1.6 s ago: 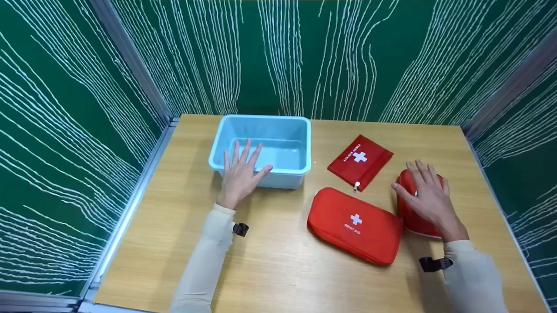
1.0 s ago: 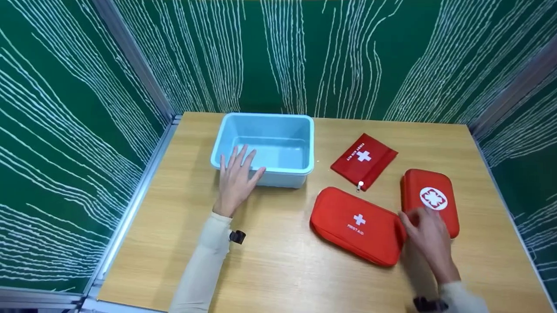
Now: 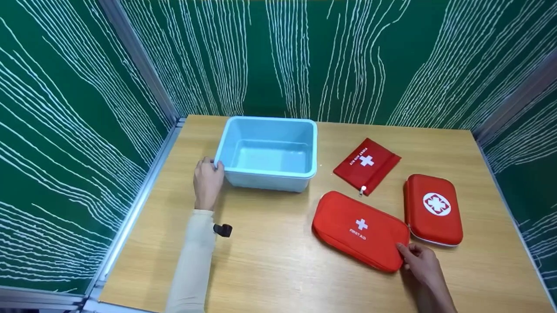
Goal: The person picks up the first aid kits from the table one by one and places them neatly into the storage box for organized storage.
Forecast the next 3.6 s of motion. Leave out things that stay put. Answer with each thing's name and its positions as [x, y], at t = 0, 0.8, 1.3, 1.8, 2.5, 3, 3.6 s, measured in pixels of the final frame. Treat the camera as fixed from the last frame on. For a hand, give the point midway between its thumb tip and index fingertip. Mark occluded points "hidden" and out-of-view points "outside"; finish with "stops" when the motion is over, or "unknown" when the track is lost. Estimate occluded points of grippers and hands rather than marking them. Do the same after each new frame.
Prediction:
large red soft first aid bag: [360, 230] [375, 206] [371, 159] [345, 146] [312, 147] [297, 151] [286, 159]
right hand: [410, 247] [429, 218] [428, 171] [399, 148] [358, 138] [338, 142] [325, 152]

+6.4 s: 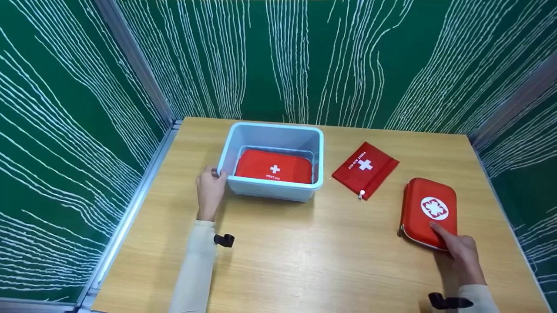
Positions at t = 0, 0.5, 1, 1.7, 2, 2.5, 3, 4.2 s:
red hard first aid case with round emblem: hidden [428, 207] [428, 198] [397, 159] [361, 152] [322, 155] [309, 159] [280, 167]

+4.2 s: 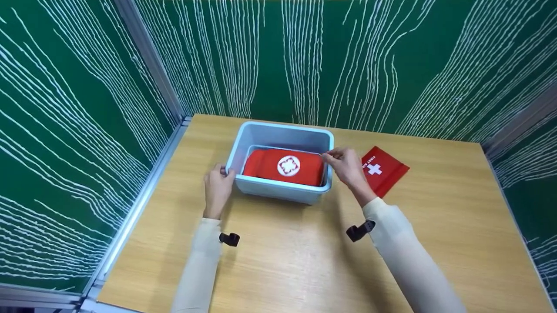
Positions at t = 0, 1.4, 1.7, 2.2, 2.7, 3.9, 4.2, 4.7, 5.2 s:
small flat red first aid pouch: [379, 171] [379, 171] [378, 170] [379, 171] [395, 167] [341, 162] [327, 166] [301, 167] hidden
right hand: [336, 153] [380, 199] [377, 198] [383, 198] [421, 180] [394, 144] [379, 145] [353, 152] unknown

